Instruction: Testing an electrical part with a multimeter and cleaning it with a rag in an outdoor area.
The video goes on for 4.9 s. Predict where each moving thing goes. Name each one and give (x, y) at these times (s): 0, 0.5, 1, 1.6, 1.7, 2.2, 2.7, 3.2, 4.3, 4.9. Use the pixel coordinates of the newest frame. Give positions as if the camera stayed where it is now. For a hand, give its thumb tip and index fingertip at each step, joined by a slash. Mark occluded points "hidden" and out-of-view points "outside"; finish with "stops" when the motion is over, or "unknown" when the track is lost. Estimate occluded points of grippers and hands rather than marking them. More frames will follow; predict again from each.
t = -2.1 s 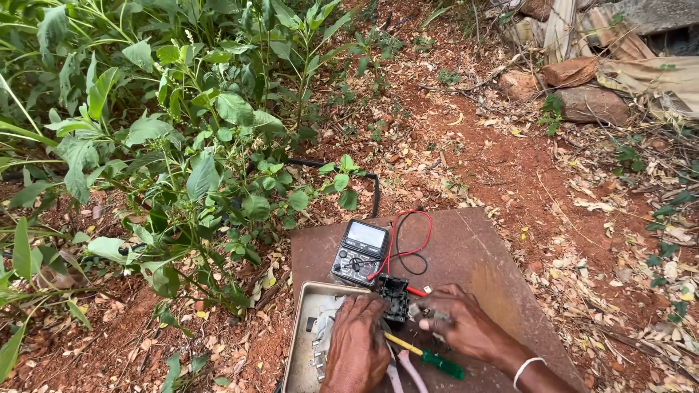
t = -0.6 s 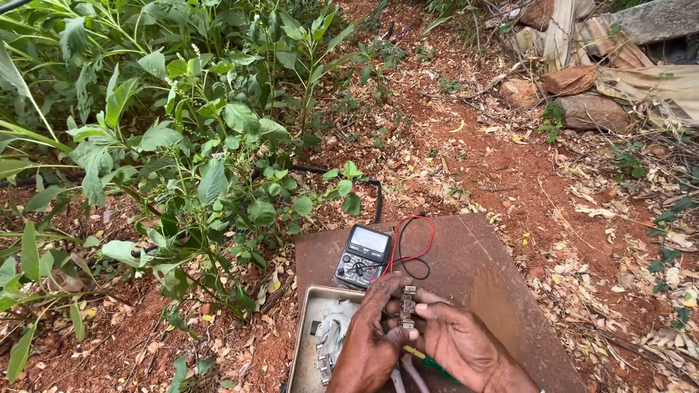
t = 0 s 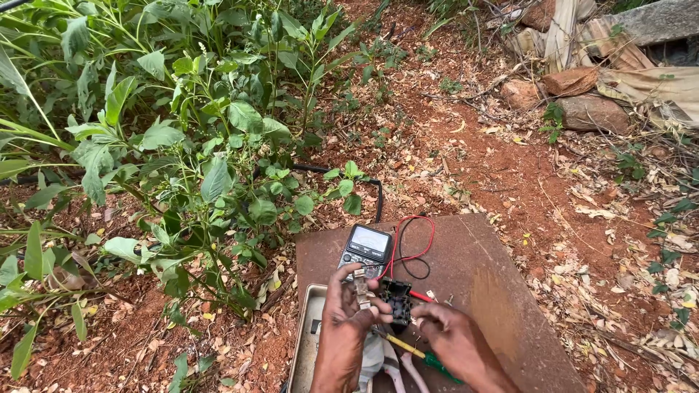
small brown electrical part with metal contacts: (362, 293) (355, 301) (343, 299) (333, 293) (333, 292) (337, 292) (335, 290) (331, 289) (331, 289) (336, 290)
green-handled screwdriver: (422, 355) (413, 331) (371, 333) (357, 335) (357, 335) (357, 328) (359, 327) (355, 330) (354, 324) (355, 335)
left hand: (377, 315)/(359, 264) (339, 288)/(354, 270) (315, 284)/(338, 281) (310, 281)/(328, 276) (309, 281)/(327, 277) (320, 282)/(337, 279) (312, 279)/(330, 273) (308, 279)/(325, 273) (309, 280)/(326, 276) (312, 279)/(328, 279)
right hand: (420, 324)/(413, 315) (413, 343)/(414, 331) (380, 350)/(374, 313) (372, 349)/(359, 307) (371, 349)/(358, 306) (370, 344)/(354, 301) (372, 344)/(359, 303) (369, 343)/(356, 303) (368, 336)/(355, 296) (364, 338)/(353, 298)

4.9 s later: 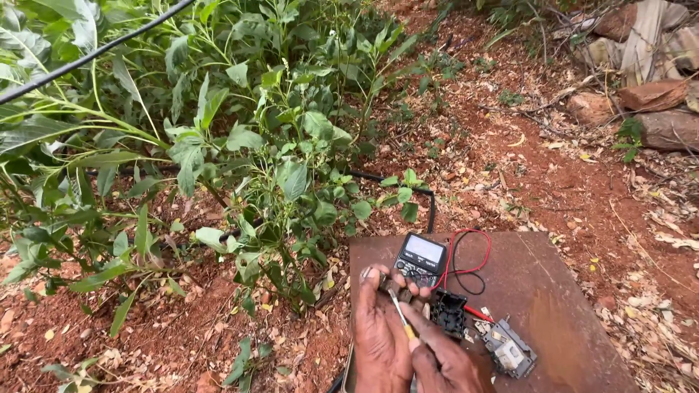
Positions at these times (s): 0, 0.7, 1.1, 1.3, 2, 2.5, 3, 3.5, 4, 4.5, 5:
green-handled screwdriver: (410, 331) (408, 323) (409, 321) (412, 318) (412, 288) (421, 287) (427, 290) (428, 290) (434, 309) stops
left hand: (370, 274)/(385, 276) (363, 268)/(377, 268) (359, 268)/(376, 267) (359, 263)/(382, 258) (358, 263)/(383, 261) (367, 260)/(391, 260) (371, 256)/(397, 261) (376, 257)/(402, 262) (359, 255)/(387, 258) stops
right hand: (416, 336)/(405, 297) (417, 334)/(409, 296) (420, 338)/(408, 300) (424, 326)/(412, 293) (432, 300)/(417, 276) (434, 299)/(420, 273) (438, 304)/(419, 284) (441, 303)/(423, 277) (452, 317)/(427, 297) (447, 320)/(428, 300) (450, 327)/(424, 301)

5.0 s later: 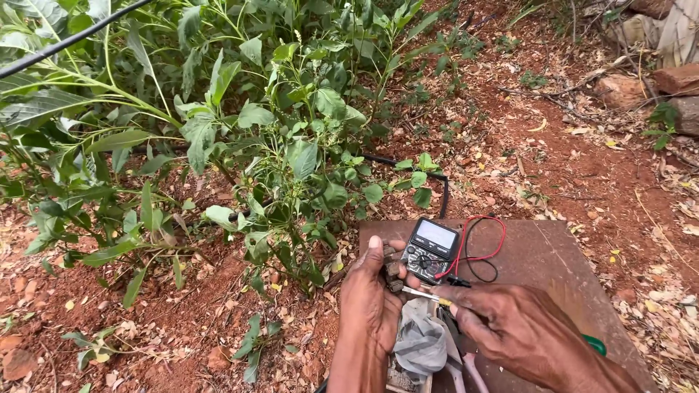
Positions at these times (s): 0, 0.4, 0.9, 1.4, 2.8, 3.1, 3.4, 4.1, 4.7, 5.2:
small brown electrical part with metal contacts: (392, 269) (394, 269) (394, 270) (393, 271) (440, 309) (457, 306) (465, 339) (449, 276) (451, 261) (454, 252)
green-handled screwdriver: (444, 302) (445, 302) (439, 304) (446, 299) (491, 371) stops
pink-handled pliers: (461, 362) (461, 362) (461, 362) (461, 362) (461, 362) (461, 356) (453, 340) (444, 314) (449, 323) (447, 319)
left hand: (370, 240)/(399, 246) (373, 241)/(401, 248) (373, 242)/(402, 249) (369, 242)/(399, 249) (431, 300)/(456, 280) (435, 289)/(443, 277) (434, 338)/(433, 323) (408, 271)/(449, 272) (415, 271)/(439, 274) (420, 273)/(446, 281)
right hand: (461, 318)/(435, 290) (459, 316)/(436, 281) (453, 315)/(427, 282) (458, 311)/(447, 289) (449, 315)/(439, 301) (457, 309)/(454, 306) (454, 352)/(458, 341) (432, 289)/(441, 272) (441, 263)/(450, 245) (439, 258)/(451, 243)

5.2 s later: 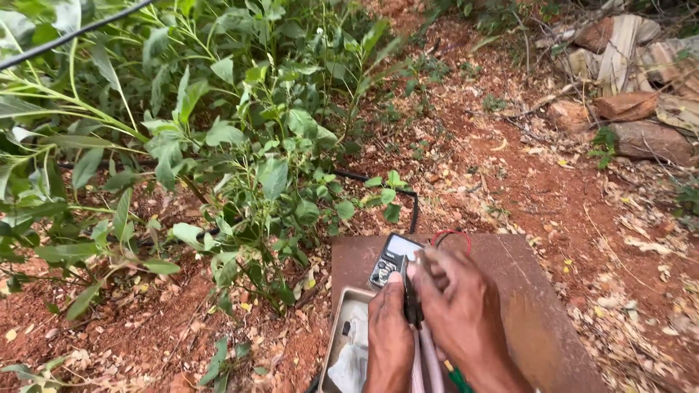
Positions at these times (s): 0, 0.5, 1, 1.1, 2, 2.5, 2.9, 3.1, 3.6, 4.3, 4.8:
small brown electrical part with metal contacts: (424, 264) (427, 267) (428, 258) (422, 277) (423, 270) (415, 281) (422, 264) (416, 271) (412, 285) (420, 261) (412, 282)
pink-handled pliers: (418, 330) (422, 333) (425, 335) (418, 328) (417, 335) (411, 335) (415, 334) (412, 325) (405, 335) (415, 327) (407, 333)
right hand: (410, 271)/(421, 256) (417, 273)/(424, 259) (417, 277)/(427, 263) (414, 274)/(426, 257) (413, 275)/(422, 258) (409, 278)/(415, 259) (415, 274)/(418, 259) (409, 282)/(416, 262) (409, 286)/(417, 268) (410, 277)/(418, 260) (412, 288)/(419, 270)

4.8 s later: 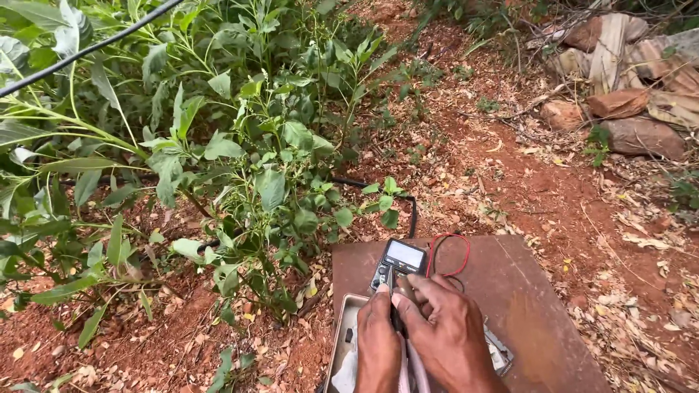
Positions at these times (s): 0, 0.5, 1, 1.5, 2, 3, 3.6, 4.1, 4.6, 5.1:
small brown electrical part with metal contacts: (405, 288) (414, 276) (414, 276) (431, 273) (434, 283) (418, 293) (416, 297) (419, 285) (424, 289) (424, 302)
pink-handled pliers: (403, 341) (414, 343) (414, 342) (418, 336) (405, 330) (416, 339) (415, 346) stops
left hand: (379, 291)/(407, 290) (390, 296)/(423, 303) (390, 298)/(413, 303) (394, 283)/(424, 300) (403, 286)/(412, 292) (362, 279)/(433, 293) (366, 282)/(439, 300) (373, 283)/(443, 309) (380, 283)/(442, 296) (374, 284)/(434, 292)
right hand: (405, 295)/(412, 276) (407, 284)/(416, 269) (410, 289)/(418, 274) (448, 271)/(433, 261) (452, 287)/(429, 270) (421, 307)/(417, 280) (423, 308)/(419, 281) (426, 304)/(427, 280) (425, 301)/(427, 277) (426, 308)/(431, 284)

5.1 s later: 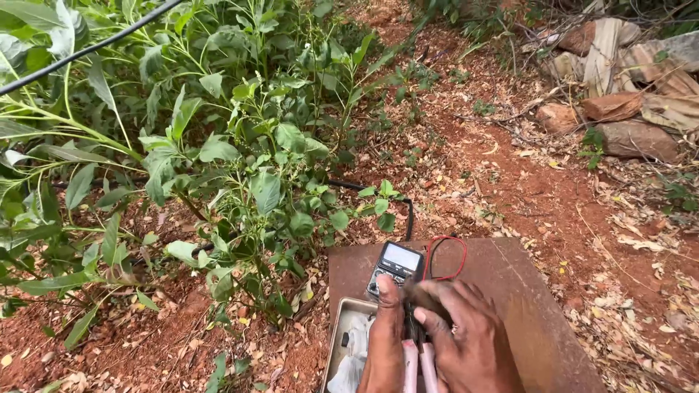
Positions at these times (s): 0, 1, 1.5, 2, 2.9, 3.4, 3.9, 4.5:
small brown electrical part with metal contacts: (423, 299) (424, 297) (432, 272) (430, 273) (435, 294) (428, 301) (432, 274) (430, 275)
pink-handled pliers: (416, 345) (419, 347) (427, 347) (428, 344) (430, 348) (426, 354) (434, 352) (431, 352)
left hand: (372, 281)/(432, 289) (383, 283)/(440, 305) (400, 285)/(457, 329) (406, 284)/(453, 310) (401, 286)/(457, 322) (390, 286)/(443, 297) (408, 292)/(449, 297) (404, 288)/(449, 302)
right hand: (425, 305)/(430, 281) (429, 305)/(426, 279) (432, 289)/(434, 265) (429, 285)/(431, 263) (438, 300)/(440, 277) (430, 307)/(434, 283) (429, 288)/(436, 265) (426, 290)/(434, 269)

